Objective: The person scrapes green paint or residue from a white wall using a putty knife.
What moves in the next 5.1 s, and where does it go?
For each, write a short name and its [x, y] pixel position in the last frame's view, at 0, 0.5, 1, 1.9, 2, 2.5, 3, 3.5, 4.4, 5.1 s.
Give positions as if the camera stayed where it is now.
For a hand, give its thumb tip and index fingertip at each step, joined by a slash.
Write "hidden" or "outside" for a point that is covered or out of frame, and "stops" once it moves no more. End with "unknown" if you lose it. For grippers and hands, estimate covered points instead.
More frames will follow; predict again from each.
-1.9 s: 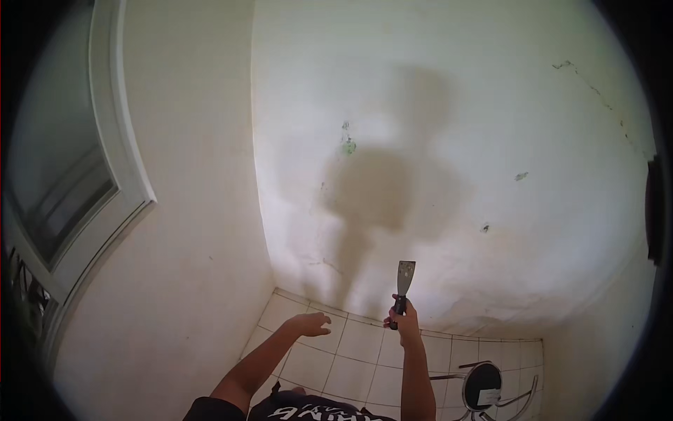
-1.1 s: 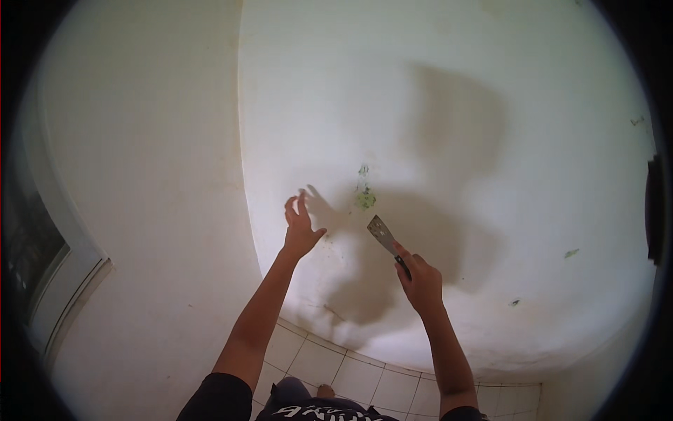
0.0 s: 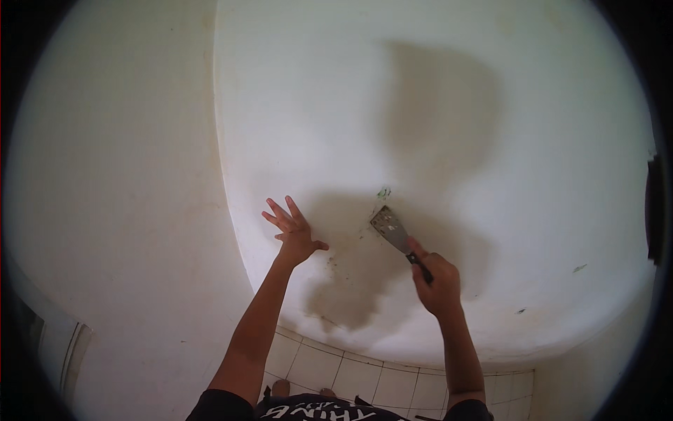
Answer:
putty knife with black handle: [403, 243] [424, 242] [408, 210] [423, 219] [420, 214] [402, 217] [405, 212] [407, 215] [403, 217] [403, 217]
right hand: [415, 265]/[414, 250] [440, 250]/[455, 243] [418, 212]/[433, 201] [446, 219]/[462, 203] [442, 214]/[456, 196] [418, 217]/[427, 204] [415, 212]/[420, 204] [422, 217]/[426, 207] [414, 219]/[417, 207] [416, 219]/[424, 205]

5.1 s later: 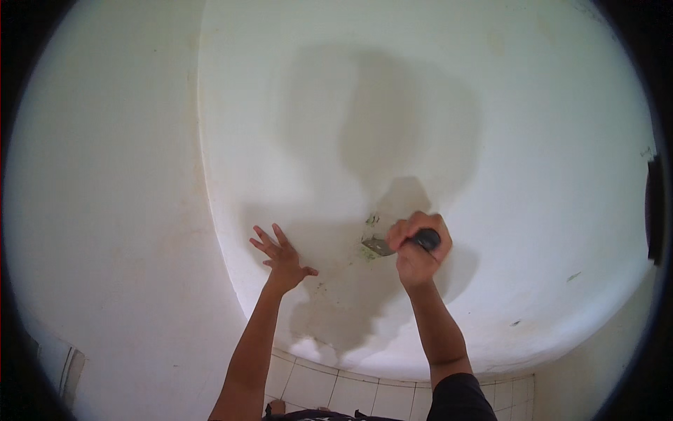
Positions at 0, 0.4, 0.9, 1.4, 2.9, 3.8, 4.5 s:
putty knife with black handle: [392, 245] [409, 247] [418, 259] [414, 260] [411, 245] [420, 245] [412, 245]
right hand: [406, 246]/[414, 232] [424, 251]/[434, 241] [429, 263]/[442, 254] [423, 261]/[433, 253] [425, 255]/[439, 254] [439, 257]/[459, 250] [425, 240]/[445, 240]

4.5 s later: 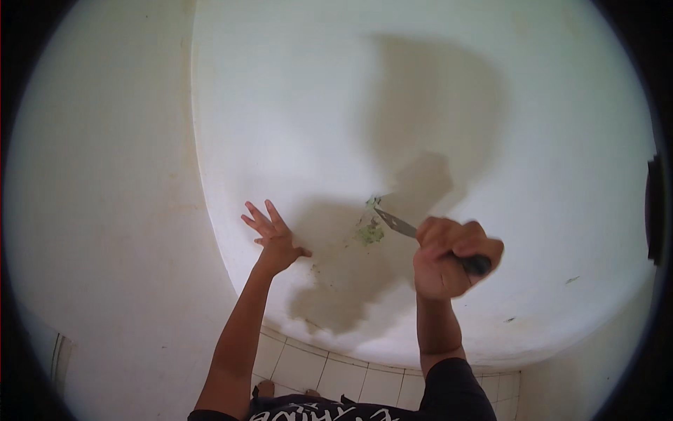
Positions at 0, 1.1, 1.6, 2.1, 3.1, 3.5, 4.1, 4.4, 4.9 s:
putty knife with black handle: [419, 234] [390, 228] [400, 215] [399, 216] [390, 243] [370, 253] [380, 247] [384, 242] [384, 242]
right hand: [433, 229]/[456, 231] [406, 227]/[418, 223] [419, 224]/[432, 228] [424, 223]/[439, 219] [409, 243]/[422, 242] [383, 257]/[384, 254] [399, 247]/[400, 238] [405, 243]/[411, 228] [406, 243]/[413, 228]

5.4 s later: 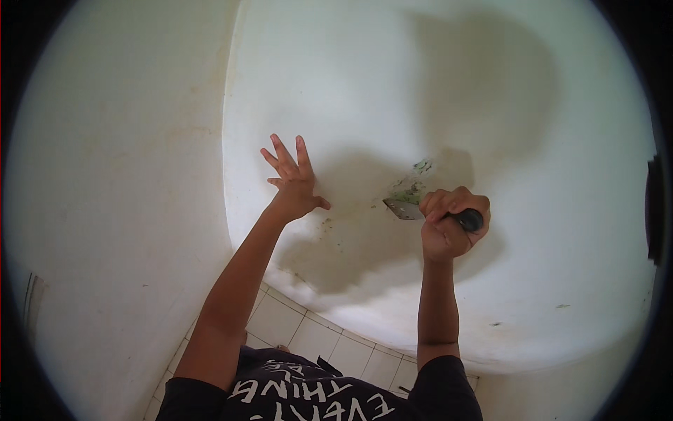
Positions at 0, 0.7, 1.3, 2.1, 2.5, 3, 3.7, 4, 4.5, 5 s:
putty knife with black handle: [424, 212] [443, 222] [426, 216] [383, 217] [408, 209] [405, 215] [378, 215] [399, 210] [400, 216] [419, 308]
left hand: [331, 204]/[297, 135] [300, 186]/[299, 137] [296, 185]/[297, 137] [298, 186]/[300, 138] [294, 183]/[298, 137] [298, 188]/[299, 139] [303, 191]/[296, 141] [302, 189]/[295, 140] [306, 190]/[297, 139] [317, 202]/[294, 142]
right hand: [445, 222]/[462, 210] [465, 234]/[483, 236] [435, 219]/[451, 210] [402, 213]/[410, 204] [431, 219]/[446, 215] [421, 224]/[434, 221] [392, 220]/[400, 215] [417, 221]/[427, 219] [410, 227]/[418, 227] [431, 308]/[446, 302]

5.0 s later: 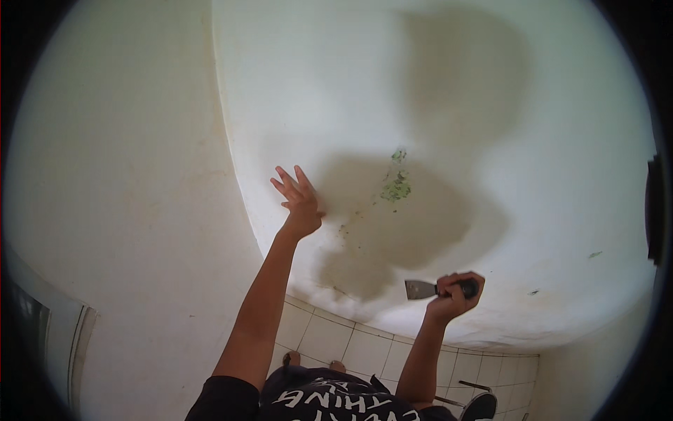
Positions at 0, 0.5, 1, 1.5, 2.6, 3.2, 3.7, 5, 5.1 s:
putty knife with black handle: [439, 289] [452, 332] [412, 266] [339, 203] [319, 215] [305, 224] [313, 231] [320, 227] [326, 223]
left hand: [331, 216]/[296, 169] [340, 222]/[311, 189] [320, 296]/[322, 281] [310, 194]/[266, 191] [256, 217]/[259, 209] [311, 122]/[323, 103] [318, 158]/[334, 146] [320, 168]/[333, 157] [315, 166]/[334, 158]
right hand: [450, 286]/[463, 278] [465, 327]/[475, 321] [446, 252]/[434, 269] [311, 198]/[333, 212] [251, 222]/[267, 225] [252, 225]/[265, 229] [253, 251]/[265, 251] [261, 245]/[273, 247] [266, 229]/[279, 233]

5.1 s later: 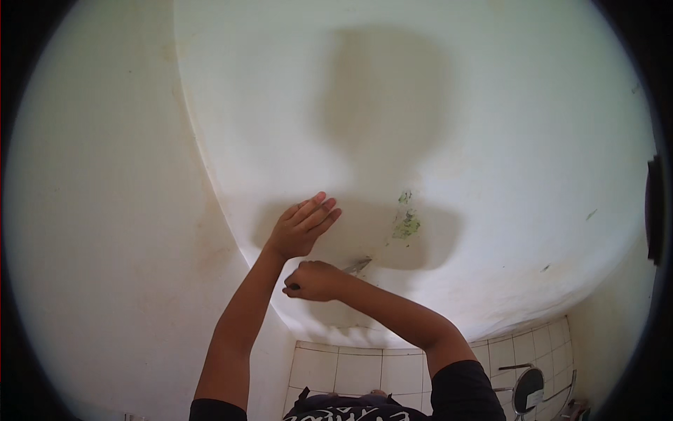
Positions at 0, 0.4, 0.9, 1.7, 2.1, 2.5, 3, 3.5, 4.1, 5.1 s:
putty knife with black handle: [343, 272] [345, 270] [325, 286] [333, 276] [342, 285] [329, 285] [338, 276] [332, 282] [324, 285] [326, 275]
right hand: [287, 293]/[300, 293] [286, 294]/[302, 294] [281, 315]/[290, 311] [285, 302]/[292, 300] [295, 309]/[302, 305] [287, 311]/[293, 308] [289, 305]/[297, 304] [291, 306]/[299, 303] [281, 309]/[287, 307] [279, 314]/[285, 310]

